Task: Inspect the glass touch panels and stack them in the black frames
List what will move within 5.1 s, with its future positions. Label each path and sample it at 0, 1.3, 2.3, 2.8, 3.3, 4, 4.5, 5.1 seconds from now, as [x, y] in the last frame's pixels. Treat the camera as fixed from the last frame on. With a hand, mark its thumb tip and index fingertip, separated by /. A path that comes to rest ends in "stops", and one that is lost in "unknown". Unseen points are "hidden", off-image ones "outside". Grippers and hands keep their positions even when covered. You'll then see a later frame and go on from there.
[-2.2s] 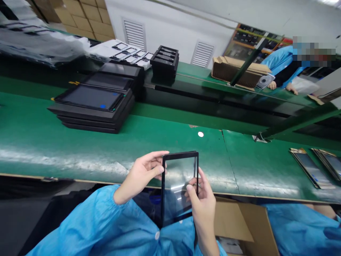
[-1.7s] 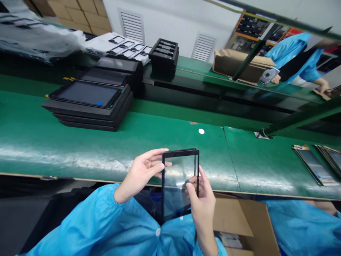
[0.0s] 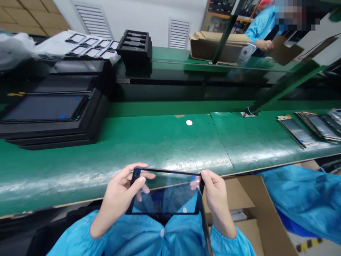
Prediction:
black-bordered glass touch panel: [166, 192] [162, 195] [168, 190] [168, 180] [179, 175] [179, 171] [173, 182] [183, 170]
left hand: [146, 174]/[144, 167] [166, 173]/[174, 172] [154, 175]/[156, 166] [148, 169]/[141, 160] [162, 183]/[165, 173] [163, 191]/[167, 169] [163, 179]/[163, 152] [156, 177]/[162, 173]
right hand: [202, 169]/[196, 181] [194, 170]/[183, 167] [206, 165]/[196, 162] [213, 169]/[201, 157] [187, 169]/[199, 153] [188, 166]/[199, 153] [181, 175]/[191, 157] [194, 169]/[199, 159]

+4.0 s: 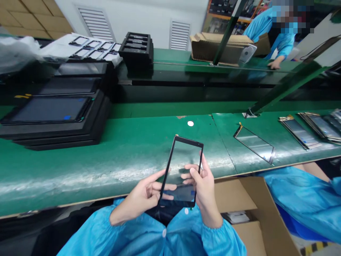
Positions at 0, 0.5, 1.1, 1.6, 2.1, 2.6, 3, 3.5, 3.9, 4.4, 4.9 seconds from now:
black-bordered glass touch panel: [181, 172] [175, 183] [185, 170] [187, 178] [185, 181] [167, 201] [166, 204] [172, 200] [162, 191] [149, 226] [151, 232]
left hand: [165, 192]/[169, 169] [165, 179]/[165, 153] [159, 178]/[164, 174] [158, 172]/[162, 170] [163, 173]/[170, 165] [161, 175]/[169, 169] [157, 178]/[163, 174] [165, 194]/[170, 172] [138, 181]/[140, 166] [114, 214]/[123, 183] [143, 211]/[151, 203]
right hand: [190, 167]/[200, 153] [183, 175]/[193, 158] [195, 170]/[201, 160] [195, 180]/[196, 174] [190, 186]/[191, 179] [178, 190]/[176, 176] [189, 172]/[188, 166] [175, 180]/[172, 169] [200, 178]/[201, 162] [199, 204]/[197, 190] [178, 211]/[174, 195]

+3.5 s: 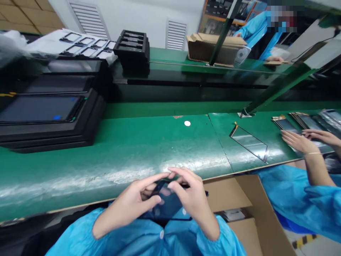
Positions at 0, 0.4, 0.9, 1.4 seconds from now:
black-bordered glass touch panel: [169, 201] [159, 193] [146, 230] [148, 235]
left hand: [162, 195]/[167, 173] [135, 183]/[137, 167] [109, 219]/[118, 185] [139, 214]/[148, 205]
right hand: [172, 181]/[169, 169] [198, 178]/[198, 162] [196, 204]/[195, 190] [175, 212]/[171, 196]

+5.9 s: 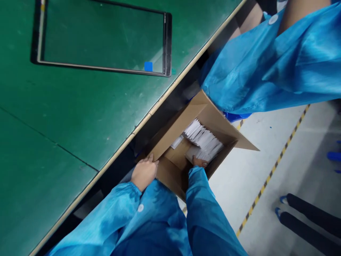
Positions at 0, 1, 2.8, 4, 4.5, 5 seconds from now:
left hand: [156, 165]/[158, 164] [158, 164]/[158, 166] outside/[105, 245] unknown

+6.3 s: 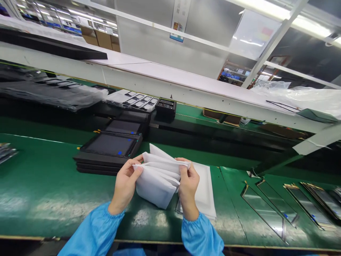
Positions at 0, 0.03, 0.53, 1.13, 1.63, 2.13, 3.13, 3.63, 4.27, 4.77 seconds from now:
stack of white foam sleeves: [159, 178] [159, 178] [159, 177] [160, 171] [154, 170] [149, 155] [138, 123] [102, 149] [50, 185] [50, 185]
stack of black plastic frames: hidden hidden hidden [154, 201] [154, 201] [156, 186] [149, 182] [159, 173] [163, 173] [158, 185]
left hand: [142, 165]/[139, 168] [142, 165]/[139, 168] [144, 164]/[142, 167] [150, 152]/[144, 154] [151, 153]/[145, 145] [151, 147]/[145, 144] [136, 113]/[127, 103] unknown
right hand: [181, 165]/[176, 162] [182, 165]/[177, 162] [183, 165]/[178, 162] [190, 160]/[178, 158] [179, 159]/[173, 162] [162, 182]/[179, 159] [159, 175]/[162, 160] [164, 170]/[163, 167] [164, 176]/[165, 172] [160, 197]/[164, 176]

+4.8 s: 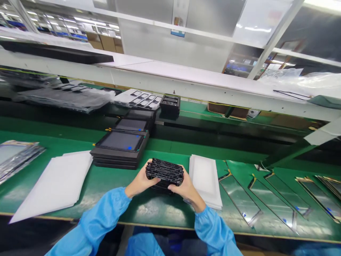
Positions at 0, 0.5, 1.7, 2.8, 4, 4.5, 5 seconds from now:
smaller stack of white foam sleeves: [205, 181] [205, 181] [208, 175] [209, 195] [212, 172] [212, 169] [203, 150]
stack of black plastic frames: [165, 174] [159, 175] [183, 171] stops
smaller stack of black plastic frames: hidden hidden hidden hidden [232, 196] [232, 196] [204, 180]
left hand: [161, 177]/[159, 165] [149, 179]/[149, 187] [206, 175]/[192, 154] [200, 172]/[191, 164] [197, 153]/[189, 150] [202, 158]/[197, 154] [198, 139]/[192, 135]
right hand: [167, 186]/[170, 168] [167, 179]/[171, 186] [221, 182]/[224, 167] [235, 179]/[229, 179] [232, 167]/[228, 165] [241, 165]/[230, 160] [203, 180]/[212, 161]

